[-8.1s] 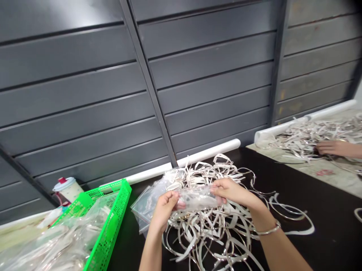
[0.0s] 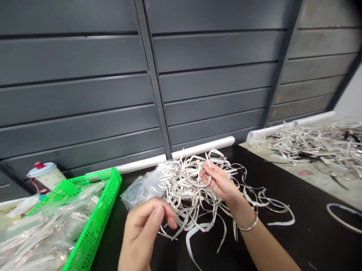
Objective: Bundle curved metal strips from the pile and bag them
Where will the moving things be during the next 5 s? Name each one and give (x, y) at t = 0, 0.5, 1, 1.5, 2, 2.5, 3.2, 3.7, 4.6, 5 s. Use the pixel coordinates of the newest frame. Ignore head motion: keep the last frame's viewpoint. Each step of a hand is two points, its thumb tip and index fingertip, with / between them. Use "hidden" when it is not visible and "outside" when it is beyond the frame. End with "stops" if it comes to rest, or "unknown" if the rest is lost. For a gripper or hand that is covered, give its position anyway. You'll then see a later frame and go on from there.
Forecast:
bundle of curved metal strips: (206, 173) (208, 178) (182, 171) (174, 166) (184, 175) (187, 172) (189, 177) (163, 174) (181, 189) (158, 180)
left hand: (164, 205)/(174, 221) (204, 198)/(208, 188) (186, 184)/(182, 184) (179, 179)/(176, 180) (190, 183)/(185, 180) (194, 186)/(191, 192) (198, 189)/(198, 185) (172, 178)/(175, 173) (176, 184)/(187, 178) (171, 186)/(177, 192)
right hand: (204, 167)/(204, 171) (205, 180)/(202, 179) unknown

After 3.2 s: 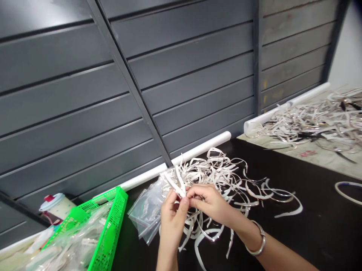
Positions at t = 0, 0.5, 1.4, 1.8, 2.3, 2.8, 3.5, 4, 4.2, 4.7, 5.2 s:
bundle of curved metal strips: (178, 186) (150, 189) (168, 201) (142, 198) (140, 197) (142, 197) (166, 189) (156, 189) (154, 191) (156, 190) (158, 188)
left hand: (187, 197)/(189, 192) (159, 192)/(163, 185) (160, 197)/(175, 188) (154, 201)/(163, 205) (149, 202)/(158, 206) (152, 200)/(161, 207) (175, 188)/(176, 196) (166, 190)/(167, 196) (163, 190)/(164, 191) (161, 190)/(164, 187) (164, 191)/(166, 188)
right hand: (185, 202)/(188, 209) (197, 217)/(196, 220) (193, 186)/(193, 193) (201, 173)/(198, 171) (201, 207)/(203, 202) (195, 178)/(199, 187) (193, 185)/(193, 193) (196, 192)/(202, 195) (193, 183)/(199, 188) (202, 191)/(197, 190) (209, 205)/(206, 204)

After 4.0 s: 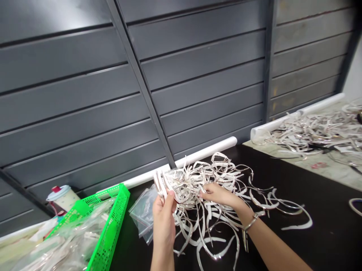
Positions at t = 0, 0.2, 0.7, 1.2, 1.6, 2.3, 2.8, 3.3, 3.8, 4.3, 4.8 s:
bundle of curved metal strips: (162, 187) (161, 189) (162, 189) (164, 187) (163, 187) (162, 187) (162, 188) (196, 194) (200, 191) (204, 191) (204, 196)
left hand: (173, 190)/(172, 196) (169, 189)/(170, 191) (168, 190)/(170, 186) (171, 190)/(172, 188) (169, 190)/(171, 188) (168, 191)/(170, 188) (169, 190)/(172, 190) (201, 202)/(208, 208) (206, 208)/(204, 219) (206, 207)/(213, 219) (212, 219)/(213, 213)
right hand: (200, 195)/(205, 198) (198, 186)/(203, 192) (205, 195)/(200, 193) (212, 209)/(209, 208) (219, 210)/(217, 213) (213, 250)/(206, 248) (205, 187)/(209, 190) (202, 181)/(205, 187) (197, 196)/(193, 196) (199, 190)/(187, 189) (196, 186)/(189, 193)

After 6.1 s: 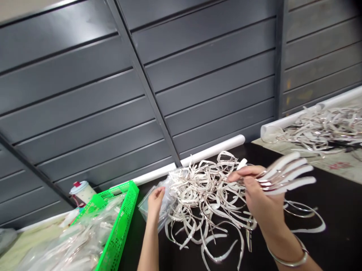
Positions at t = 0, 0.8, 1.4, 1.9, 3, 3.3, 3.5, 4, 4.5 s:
bundle of curved metal strips: (277, 178) (236, 170) (211, 177) (225, 169) (203, 185) (196, 194) (197, 193) (194, 203) (210, 178)
clear zip bag with red seal line: (156, 205) (160, 200) (169, 186) (188, 184) (191, 209) (190, 216) (191, 217) (179, 206) (178, 215)
left hand: (165, 190)/(165, 191) (149, 192)/(153, 195) (151, 190)/(154, 186) (163, 189)/(168, 190) (182, 199)/(184, 207) (190, 203)/(191, 218) (188, 204)/(190, 219) (179, 207)/(178, 188) (173, 201)/(176, 202)
right hand: (241, 175)/(237, 174) (223, 167)/(222, 169) (201, 181)/(199, 184) (213, 177)/(218, 180) (191, 205)/(197, 209) (186, 222)/(191, 223) (186, 220)/(193, 221) (193, 222)/(199, 225) (195, 196)/(196, 189)

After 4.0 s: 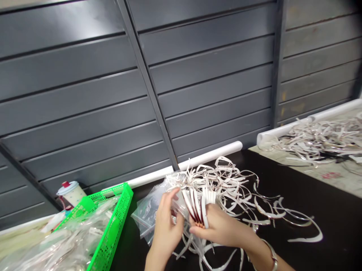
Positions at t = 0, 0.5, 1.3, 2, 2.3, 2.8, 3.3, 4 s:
bundle of curved metal strips: (197, 208) (212, 183) (197, 243) (206, 260) (177, 251) (195, 259) (182, 235) (182, 228)
clear zip bag with red seal line: (181, 211) (180, 221) (168, 217) (149, 230) (177, 248) (194, 249) (182, 231) (181, 219)
left hand: (180, 212)/(180, 192) (174, 205)/(176, 206) (180, 209)/(185, 207) (195, 235)/(201, 239) (218, 250)/(223, 263) (183, 218)/(182, 237) (168, 209)/(164, 222) (167, 196)/(168, 205)
right hand: (195, 228)/(201, 232) (197, 200)/(198, 193) (185, 218)/(179, 221) (182, 237)/(171, 243) unknown

